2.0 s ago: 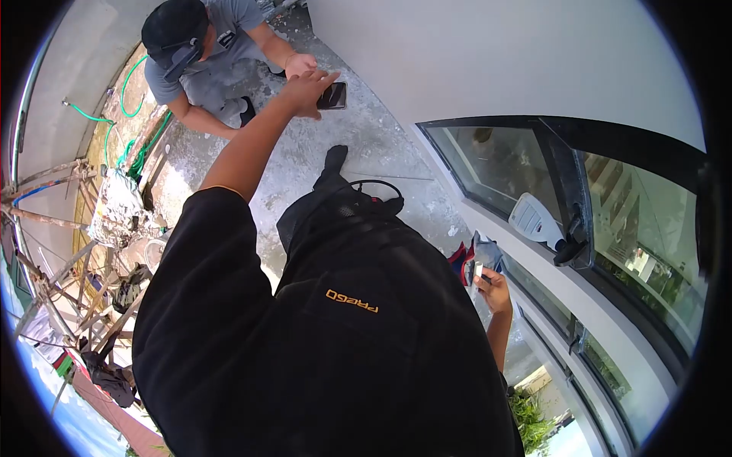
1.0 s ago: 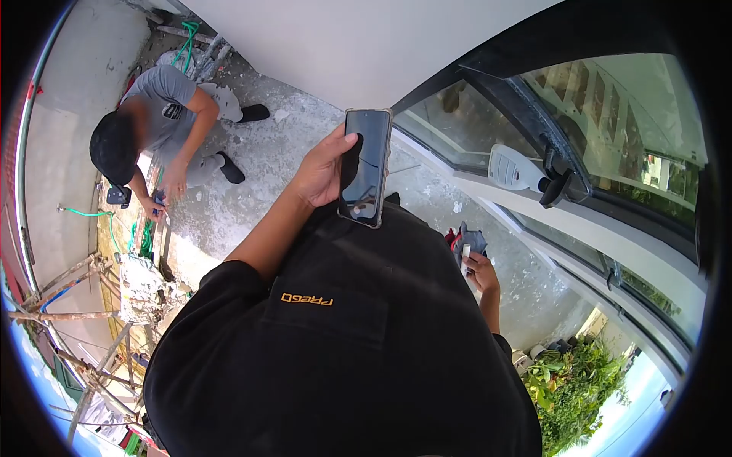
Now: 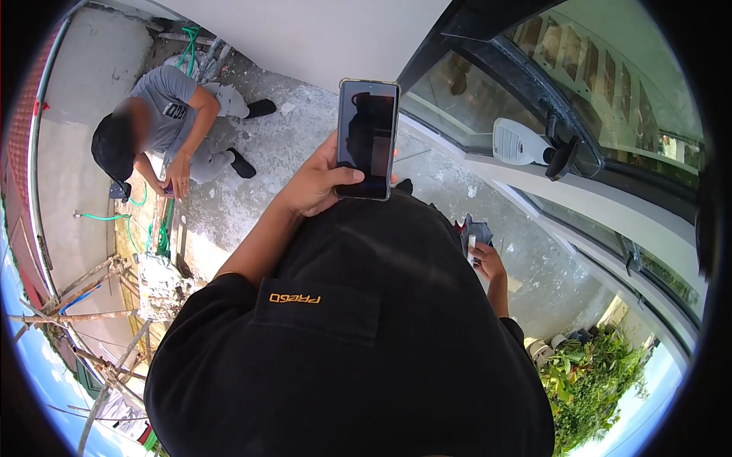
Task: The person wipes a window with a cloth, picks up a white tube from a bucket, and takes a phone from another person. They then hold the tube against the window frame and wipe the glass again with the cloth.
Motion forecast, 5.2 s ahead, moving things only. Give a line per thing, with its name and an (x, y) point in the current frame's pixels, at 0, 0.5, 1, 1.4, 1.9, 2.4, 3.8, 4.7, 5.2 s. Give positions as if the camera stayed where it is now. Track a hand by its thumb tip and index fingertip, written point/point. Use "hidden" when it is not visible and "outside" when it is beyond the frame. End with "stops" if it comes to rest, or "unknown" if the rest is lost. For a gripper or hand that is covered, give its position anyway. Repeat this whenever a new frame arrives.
black smartphone: (367, 139) (341, 148) (349, 148) (350, 150) (359, 145) (354, 149) hidden hidden hidden
short white tube: (471, 247) (472, 246) (469, 251) (467, 252) (468, 253) (467, 253) (455, 293) (472, 256) (460, 258)
grey, navy and red cloth bundle: (476, 233) (478, 236) (475, 240) (473, 241) (475, 241) (474, 241) (464, 283) (470, 229) (465, 241)
left hand: (364, 176)/(374, 124) (342, 106)/(354, 118) (356, 161)/(353, 119) (354, 164)/(351, 118) (358, 160)/(363, 123) (349, 155)/(355, 123) (301, 203)/(304, 201) (301, 218)/(294, 217) (301, 210)/(295, 218)
right hand: (469, 248)/(467, 245) (468, 253)/(466, 250) (466, 256)/(464, 253) (464, 257)/(462, 253) (465, 258)/(463, 253) (463, 259)/(462, 255) (452, 297)/(450, 295) (466, 245)/(465, 242) (458, 259)/(456, 257)

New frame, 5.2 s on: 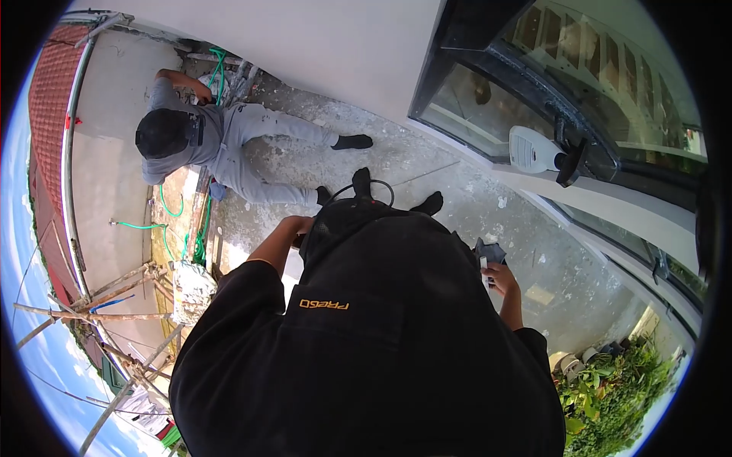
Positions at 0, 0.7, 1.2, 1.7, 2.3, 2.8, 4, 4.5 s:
short white tube: (484, 270) (486, 260) (488, 251) (493, 213) (601, 229) hidden hidden hidden
grey, navy and red cloth bundle: (488, 252) (493, 249) (494, 239) (484, 179) (458, 132) (414, 130) (396, 106) (403, 108)
left hand: (328, 224)/(323, 231) (320, 232)/(322, 216) (325, 209)/(329, 210) (383, 168)/(381, 143) (429, 131)/(447, 105) (384, 140)/(399, 97) (368, 118)/(375, 78) (374, 117)/(384, 74)
right hand: (482, 271)/(480, 269) (483, 268)/(482, 266) (484, 261)/(483, 256) (492, 217)/(488, 203) (604, 226)/(609, 196) unknown

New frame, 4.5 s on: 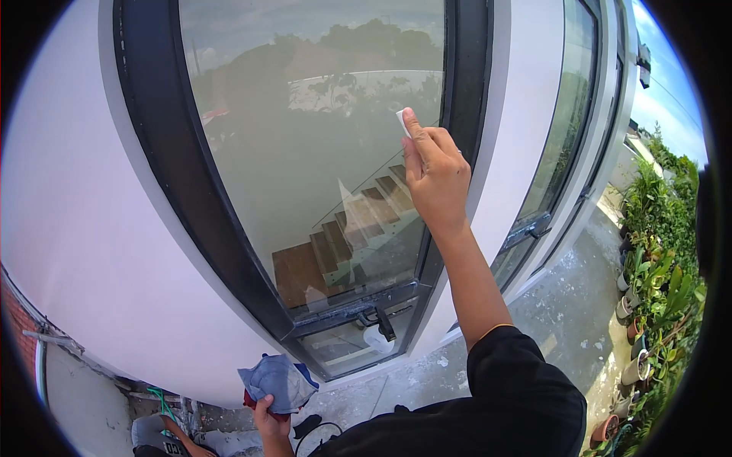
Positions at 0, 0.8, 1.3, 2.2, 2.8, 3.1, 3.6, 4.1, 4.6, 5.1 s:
short white tube: (405, 125) (426, 152) (419, 129) (413, 123) (410, 121) (405, 122) (382, 137) (392, 150) (395, 139) (391, 141)
grey, navy and red cloth bundle: (278, 385) (269, 342) (235, 320) (247, 323) (248, 320) (244, 319) (240, 318) (237, 324) stops
left hand: (267, 397)/(260, 375) (258, 363)/(248, 332) (205, 348)/(222, 339) (219, 353)/(221, 341) (220, 351)/(222, 341) (217, 350)/(220, 341) stops
right hand: (407, 143)/(406, 110) (425, 159)/(424, 139) (418, 142)/(417, 113) (419, 135)/(407, 109) (417, 136)/(407, 111) (412, 140)/(404, 112) (390, 155)/(382, 127) (397, 165)/(391, 139) stops

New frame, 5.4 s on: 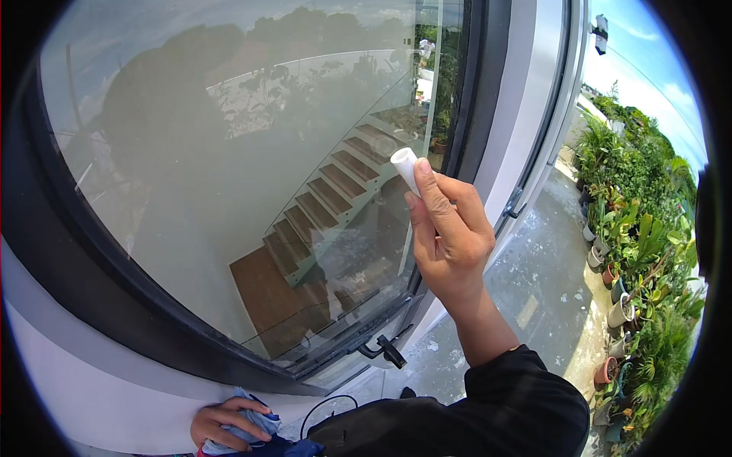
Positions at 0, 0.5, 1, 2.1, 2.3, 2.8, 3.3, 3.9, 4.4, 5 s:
short white tube: (409, 173) (407, 170) (417, 163) (396, 175) (374, 169) (372, 174) (374, 167) (353, 203) (295, 209) (200, 176)
right hand: (415, 198)/(416, 163) (411, 202)/(415, 162) (419, 197)/(425, 156) (398, 209)/(402, 168) (381, 206)/(384, 165) (381, 203)/(378, 161) (381, 198)/(380, 152) (362, 236)/(355, 198) (298, 221)/(277, 181) (246, 224)/(192, 194)

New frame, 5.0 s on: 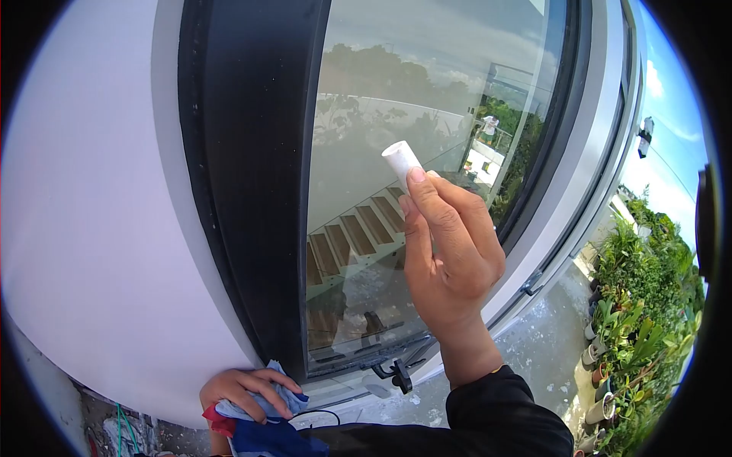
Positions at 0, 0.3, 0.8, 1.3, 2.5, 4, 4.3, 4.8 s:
short white tube: (406, 168) (408, 157) (405, 154) (401, 151) (522, 313) (502, 334) (513, 343) (505, 337)
grey, navy and red cloth bundle: (261, 401) (259, 401) (260, 400) (262, 400) (483, 334) (472, 344) (488, 355) (475, 360)
bright blue and red cloth bundle: hidden hidden hidden hidden (467, 322) (397, 371) (398, 355) (395, 358)
left hand: (238, 448)/(261, 428) (232, 448)/(260, 428) (229, 447)/(261, 426) (233, 449)/(260, 426) (481, 316)/(442, 276) (393, 365)/(375, 351) (387, 358)/(388, 353) (468, 344)/(463, 320)

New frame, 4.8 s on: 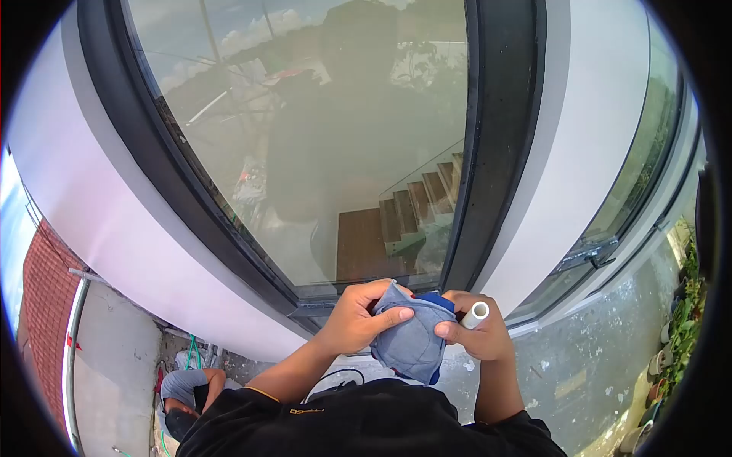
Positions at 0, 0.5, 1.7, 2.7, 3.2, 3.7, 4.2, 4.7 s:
short white tube: (475, 316) (501, 317) (514, 309) (566, 269) outside outside outside outside
grey, navy and red cloth bundle: (411, 332) (369, 146) outside outside (365, 105) (158, 224) stops
left hand: (405, 308)/(404, 273) (378, 152)/(387, 117) (402, 26)/outside (437, 5)/outside (347, 137)/(361, 103) (123, 233)/(122, 213) stops
right hand: (439, 326)/(440, 319) (481, 304)/(479, 304) (494, 301)/(490, 299) (566, 268)/(558, 247) outside outside unknown

